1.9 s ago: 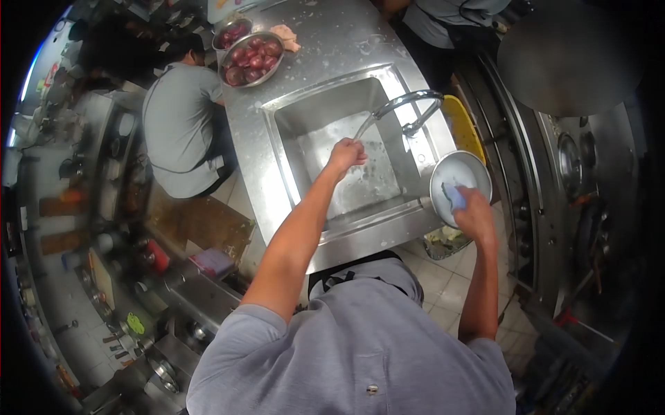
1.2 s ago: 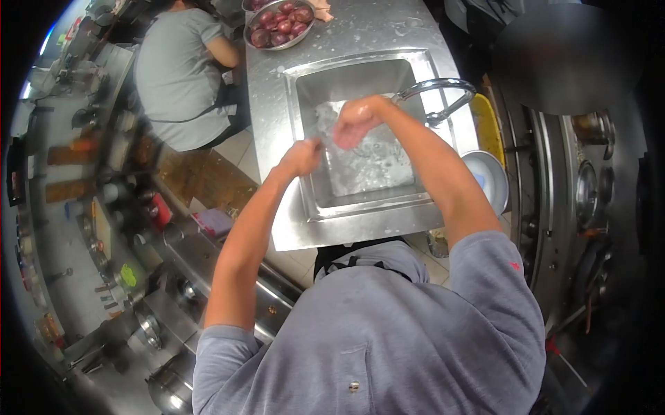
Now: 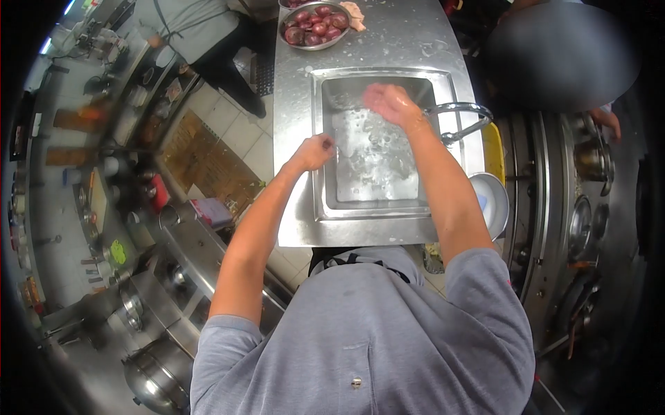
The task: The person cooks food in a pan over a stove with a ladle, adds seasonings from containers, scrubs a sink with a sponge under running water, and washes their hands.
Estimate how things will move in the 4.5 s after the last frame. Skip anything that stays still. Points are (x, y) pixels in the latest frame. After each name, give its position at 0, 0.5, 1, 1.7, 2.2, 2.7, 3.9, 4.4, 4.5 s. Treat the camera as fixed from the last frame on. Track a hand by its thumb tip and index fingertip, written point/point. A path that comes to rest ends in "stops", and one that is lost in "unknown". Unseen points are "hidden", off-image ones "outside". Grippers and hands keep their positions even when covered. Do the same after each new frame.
left hand: (332, 149)/(330, 143) (328, 154)/(328, 147) (348, 153)/(346, 148) (374, 166)/(373, 164) (327, 148)/(323, 133) (324, 152)/(321, 136) stops
right hand: (378, 89)/(369, 87) (364, 98)/(353, 100) (376, 104)/(374, 106) (385, 108)/(378, 115) (376, 144)/(380, 145) (369, 163)/(371, 160) (362, 136)/(367, 124) (368, 163)/(370, 148) (372, 168)/(373, 154)

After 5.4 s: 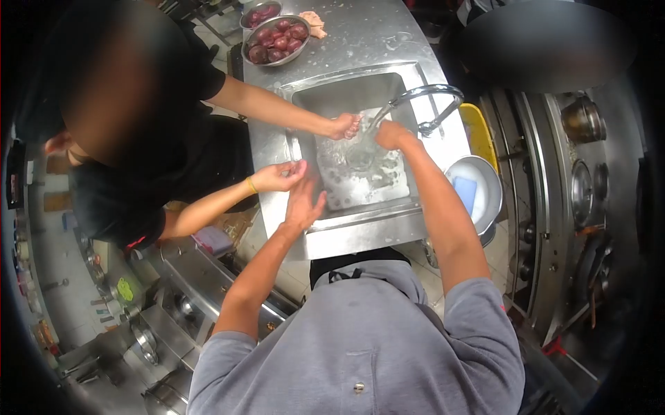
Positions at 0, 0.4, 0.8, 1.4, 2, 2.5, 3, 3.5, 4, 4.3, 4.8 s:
left hand: (323, 193)/(314, 173) (347, 224)/(346, 214) (364, 209)/(361, 197) (342, 219)/(337, 209) (343, 220)/(337, 210) (350, 206)/(342, 194) (337, 206)/(330, 197) (321, 201)/(313, 192) (334, 195)/(328, 187) (351, 165)/(344, 158) (364, 110)/(377, 104)
right hand: (380, 137)/(384, 140) (376, 124)/(380, 129) (360, 94)/(352, 102) (358, 100)/(348, 101) (356, 100)/(348, 106) (370, 105)/(374, 105) (339, 101)/(326, 102) (337, 96)/(329, 100) (374, 128)/(382, 124) (357, 98)/(347, 101) (364, 86)/(349, 91)

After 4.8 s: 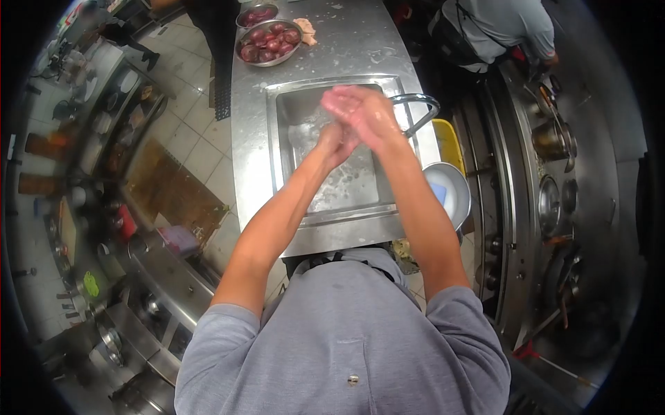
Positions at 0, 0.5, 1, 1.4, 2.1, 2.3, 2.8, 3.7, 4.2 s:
left hand: (348, 111)/(360, 108) (411, 100)/(405, 98) (366, 123)/(367, 126) (314, 112)/(314, 110) (258, 172)/(253, 165) (258, 170)/(253, 164) (257, 168)/(253, 161) (258, 170)/(254, 163) (263, 172)/(257, 163)
right hand: (354, 88)/(338, 91) (435, 95)/(422, 97) (418, 120)/(410, 116) (334, 99)/(321, 105) (315, 136)/(319, 139) (326, 122)/(333, 123) (301, 129)/(301, 137) (330, 163)/(329, 169) (343, 161)/(345, 163)

